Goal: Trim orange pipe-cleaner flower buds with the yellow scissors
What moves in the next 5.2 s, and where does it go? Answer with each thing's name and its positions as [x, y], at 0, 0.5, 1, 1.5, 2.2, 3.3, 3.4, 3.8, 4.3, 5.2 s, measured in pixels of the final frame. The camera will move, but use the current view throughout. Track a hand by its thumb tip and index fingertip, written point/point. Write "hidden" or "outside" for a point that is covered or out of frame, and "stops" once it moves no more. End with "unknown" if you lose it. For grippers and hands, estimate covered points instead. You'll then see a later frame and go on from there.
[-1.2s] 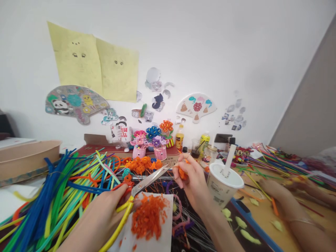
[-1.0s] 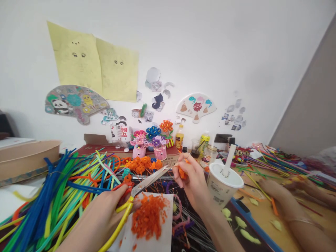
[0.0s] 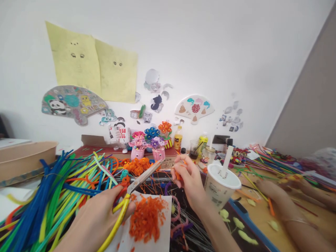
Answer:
scissors with yellow and red handles: [129, 190] [132, 195] [133, 196] [134, 197] [134, 199] [121, 190] [119, 187] [119, 184] [121, 189] [135, 205]
orange pipe-cleaner flower: [179, 174] [178, 174] [179, 174] [179, 173] [180, 173] [171, 179] [170, 176] [170, 169] [185, 161] [191, 162]
left hand: [131, 200]/[126, 200] [131, 204]/[127, 204] [133, 204]/[127, 209] [134, 206]/[126, 212] [134, 207]/[126, 215] [136, 187]/[129, 219] [136, 187]/[129, 219] [134, 183]/[131, 212] [130, 199]/[129, 193] [138, 209]/[133, 215]
right hand: [174, 164]/[176, 163] [175, 165]/[176, 164] [175, 164]/[176, 163] [175, 165]/[176, 163] [176, 164]/[177, 163] [165, 169]/[165, 172] [165, 167]/[165, 169] [154, 174]/[151, 177] [170, 163]/[169, 167] [175, 162]/[175, 165]

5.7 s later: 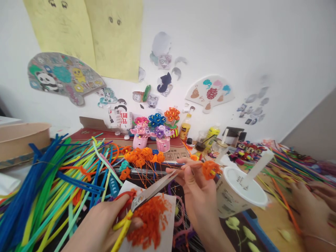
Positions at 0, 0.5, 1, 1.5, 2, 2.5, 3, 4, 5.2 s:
orange pipe-cleaner flower: [209, 170] [210, 169] [208, 170] [212, 172] [213, 172] [214, 171] [209, 161] [213, 171] [209, 170]
left hand: [141, 216]/[134, 222] [135, 217]/[127, 226] [134, 220]/[135, 206] [137, 218]/[136, 215] [140, 217]/[136, 222] [140, 219]/[134, 227] [141, 218]/[135, 227] [135, 212]/[130, 209] [126, 211]/[125, 216]

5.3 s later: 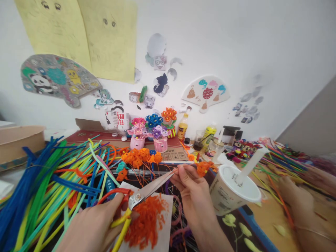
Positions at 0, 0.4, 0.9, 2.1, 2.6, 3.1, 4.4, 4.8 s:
scissors with yellow and red handles: [131, 203] [131, 202] [128, 196] [129, 199] [130, 200] [130, 201] [122, 192] [130, 200]
orange pipe-cleaner flower: [203, 169] [203, 168] [203, 167] [195, 159] [193, 159] [193, 158] [179, 161] [184, 160]
left hand: [122, 213]/[122, 218] [121, 214]/[121, 220] [128, 205]/[126, 201] [124, 209]/[117, 210] [122, 211]/[124, 207] [128, 210]/[123, 213] [128, 209]/[121, 207] [128, 210]/[124, 196]
right hand: [180, 168]/[182, 168] [180, 167]/[182, 168] [180, 163]/[180, 168] [178, 165]/[177, 172] [179, 165]/[180, 173] [179, 166]/[179, 173] [170, 168]/[168, 177] [177, 166]/[173, 169]

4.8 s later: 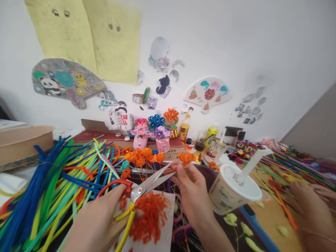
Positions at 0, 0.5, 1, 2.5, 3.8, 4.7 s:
left hand: [133, 206]/[128, 193] [133, 205]/[128, 201] [131, 206]/[127, 207] [128, 200]/[122, 197] [130, 212]/[132, 207] [136, 208]/[132, 201]
right hand: [180, 164]/[175, 167] [180, 164]/[176, 171] [180, 164]/[177, 170] [184, 164]/[183, 168] [187, 163]/[186, 168] [188, 163]/[188, 169]

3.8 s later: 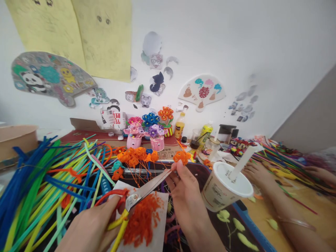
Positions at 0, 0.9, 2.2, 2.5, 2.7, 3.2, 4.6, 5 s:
scissors with yellow and red handles: [129, 204] [128, 202] [118, 194] [111, 189] [108, 186] [110, 186] [126, 201] [127, 202]
orange pipe-cleaner flower: [182, 157] [182, 157] [179, 158] [172, 161] [166, 156] [179, 172] [192, 165] [193, 165]
left hand: [120, 216]/[123, 210] [127, 211]/[123, 204] [131, 196]/[128, 212] unknown
right hand: [179, 162]/[178, 167] [180, 162]/[180, 168] [177, 164]/[177, 169] [168, 168]/[167, 174] [163, 169]/[162, 170] [164, 171]/[166, 176] [178, 162]/[182, 165] [179, 162]/[182, 165]

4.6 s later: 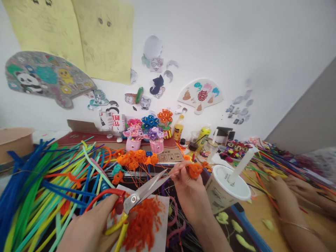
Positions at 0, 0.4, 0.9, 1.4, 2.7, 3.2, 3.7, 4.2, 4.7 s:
scissors with yellow and red handles: [128, 205] [128, 206] [129, 206] [128, 207] hidden [132, 211] [132, 213] [131, 213] [118, 197]
orange pipe-cleaner flower: [195, 170] [195, 170] [196, 169] [196, 169] [187, 171] [193, 173] [194, 173] [193, 172] [184, 169]
left hand: [117, 217]/[119, 209] [120, 217]/[118, 220] [122, 219]/[124, 223] [120, 220]/[121, 226] unknown
right hand: [181, 167]/[184, 169] [182, 168]/[184, 170] [183, 168]/[186, 170] [183, 166]/[186, 167] [175, 168]/[176, 170] [180, 169]/[184, 169] [182, 169]/[185, 169] [182, 169]/[184, 169] [173, 167]/[174, 166]

